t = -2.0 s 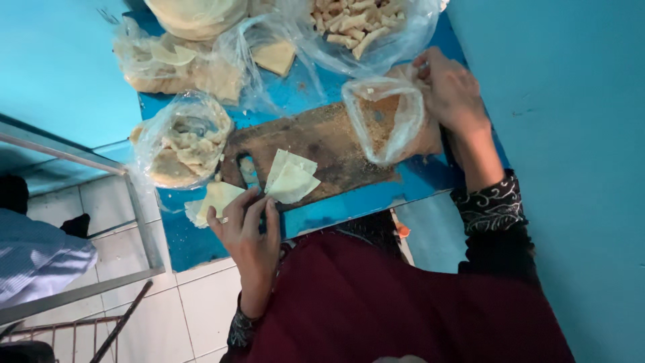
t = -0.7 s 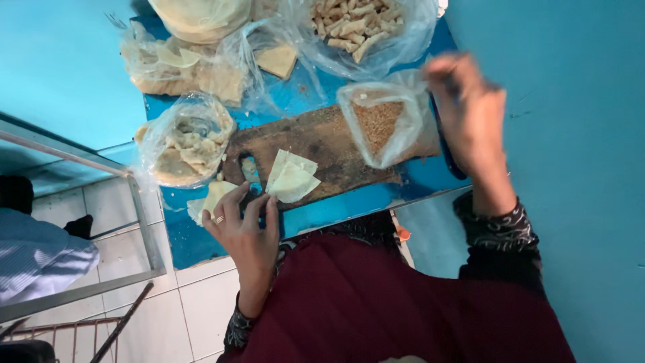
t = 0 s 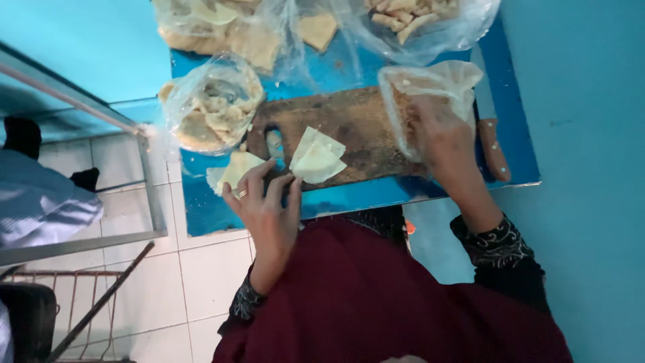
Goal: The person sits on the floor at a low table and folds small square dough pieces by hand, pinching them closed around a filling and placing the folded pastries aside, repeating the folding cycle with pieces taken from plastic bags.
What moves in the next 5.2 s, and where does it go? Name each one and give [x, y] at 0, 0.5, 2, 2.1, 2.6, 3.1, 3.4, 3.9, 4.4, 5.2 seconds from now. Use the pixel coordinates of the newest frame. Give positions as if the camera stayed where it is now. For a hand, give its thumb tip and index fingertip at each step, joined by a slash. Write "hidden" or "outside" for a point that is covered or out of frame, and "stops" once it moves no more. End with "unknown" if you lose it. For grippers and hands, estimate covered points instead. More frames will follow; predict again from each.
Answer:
thin pale pastry wrapper: [317, 160] [317, 160] [321, 152] [321, 152] [321, 149] [320, 152] [321, 149] [321, 146] [320, 151] [321, 144]
left hand: [299, 181]/[290, 177] [302, 171]/[294, 169] [316, 175]/[315, 160] [314, 181]/[313, 165] [317, 155]/[310, 153] [312, 164]/[311, 155] [313, 165]/[314, 156] [315, 154]/[310, 145] [307, 171]/[308, 162] [315, 148]/[312, 142]
right hand: [416, 121]/[414, 108] [337, 157]/[347, 137] [336, 165]/[338, 155] [335, 167]/[335, 158] [328, 157]/[336, 149] [329, 157]/[330, 147] [332, 158]/[336, 152] [326, 154]/[330, 147] [331, 160]/[325, 150] [325, 151]/[325, 142]

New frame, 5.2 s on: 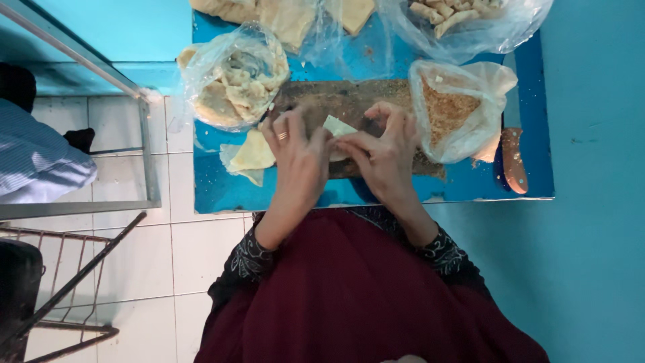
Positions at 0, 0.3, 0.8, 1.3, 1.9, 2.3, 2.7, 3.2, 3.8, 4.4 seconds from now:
thin pale pastry wrapper: [338, 139] [341, 135] [337, 131] [359, 119] hidden hidden hidden hidden hidden hidden
left hand: [329, 142]/[327, 135] [329, 142]/[328, 136] [312, 158]/[304, 151] [327, 161]/[316, 150] [321, 149]/[315, 139] [317, 151]/[312, 143] [316, 151]/[313, 142] [326, 150]/[327, 136] [332, 149]/[328, 135] [324, 159]/[327, 145]
right hand: [340, 146]/[341, 137] [341, 144]/[349, 127] [341, 121]/[342, 114] [373, 127]/[372, 117] [447, 116]/[442, 105] [438, 116]/[447, 109] [328, 162]/[327, 145] [357, 139]/[358, 122] [350, 139]/[358, 118] [344, 166]/[343, 145]

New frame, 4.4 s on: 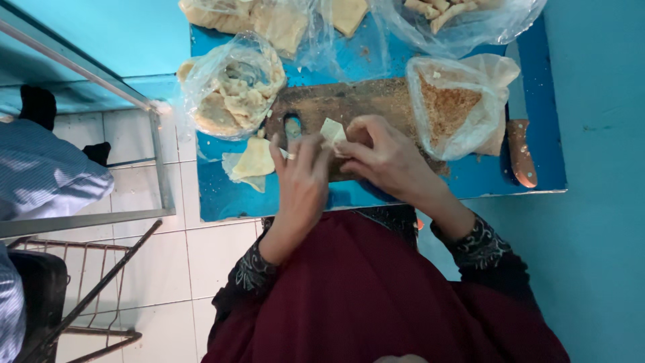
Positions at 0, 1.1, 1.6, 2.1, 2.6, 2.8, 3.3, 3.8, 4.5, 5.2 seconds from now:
thin pale pastry wrapper: [334, 136] [336, 148] [336, 145] [335, 145] [328, 144] [330, 136] [347, 137] hidden hidden outside
left hand: [326, 163]/[328, 149] [329, 165]/[326, 156] [330, 156]/[328, 147] [330, 157]/[327, 145] [305, 145]/[292, 124] [290, 151]/[276, 133] [304, 162]/[297, 145] [296, 161]/[290, 147] [295, 165]/[289, 150] [309, 165]/[303, 152]
right hand: [347, 169]/[343, 148] [346, 163]/[350, 156] [341, 157]/[346, 150] [344, 154]/[345, 147] [335, 137]/[340, 131] [332, 122]/[340, 114] [354, 143]/[352, 121] [368, 31]/[358, 16] [382, 11]/outside outside

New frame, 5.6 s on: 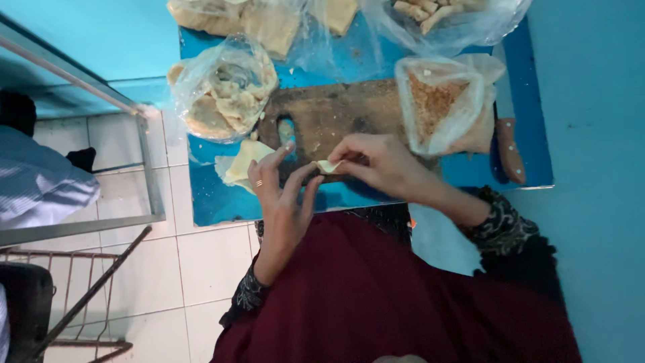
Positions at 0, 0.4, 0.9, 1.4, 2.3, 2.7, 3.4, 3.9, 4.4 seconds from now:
thin pale pastry wrapper: [329, 165] [331, 157] [333, 156] [335, 159] [343, 168] [343, 167] [343, 166] [344, 169] [340, 164]
left hand: [319, 178]/[313, 164] [325, 174]/[317, 165] [326, 176]/[321, 169] [329, 168]/[318, 166] [337, 178]/[335, 164] stops
right hand: [339, 169]/[335, 158] [348, 153]/[344, 133] [343, 170]/[345, 163] [344, 167]/[343, 161] [346, 149]/[346, 142] [282, 100]/[253, 90] [286, 113]/[274, 118] [357, 170]/[338, 160] [346, 175]/[342, 166]

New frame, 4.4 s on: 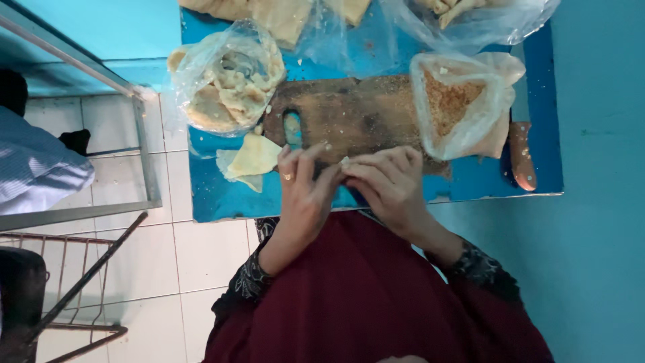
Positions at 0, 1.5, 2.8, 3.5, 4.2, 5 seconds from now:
pale yellow pastry wrapper: [254, 157] [258, 154] [311, 177] [337, 155] [344, 160] [337, 154]
left hand: [339, 176]/[338, 163] [253, 159]/[238, 150] [276, 174]/[262, 160] [319, 155]/[324, 135] [328, 158]/[328, 138] [326, 155]/[329, 144]
right hand: [351, 177]/[347, 168] [482, 3]/outside [322, 168]/[309, 142] [348, 147]/[352, 99] [352, 150]/[354, 130] [347, 177]/[363, 146]

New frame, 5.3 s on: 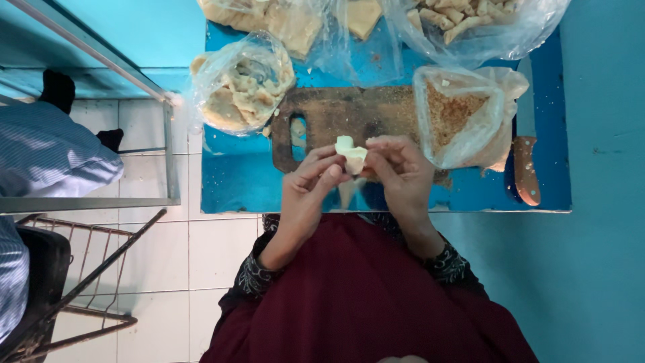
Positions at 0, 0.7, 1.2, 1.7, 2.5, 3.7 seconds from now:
pale yellow pastry wrapper: [350, 155] [344, 155] [318, 160] [299, 165] [347, 167] [348, 162]
thin pale pastry wrapper: hidden hidden [371, 147] [341, 148] stops
translucent pastry wrapper: [348, 192] [348, 192] [348, 192] [348, 192] [348, 192] [341, 216]
left hand: [338, 172]/[344, 156] [335, 169]/[341, 152] [302, 164]/[314, 156] [295, 163]/[304, 152] [334, 171]/[330, 146] [302, 174]/[296, 156]
right hand: [372, 156]/[373, 143] [364, 163]/[362, 157] [405, 133]/[413, 126] [362, 160]/[362, 129] [357, 161]/[362, 135] [361, 208]/[352, 191]

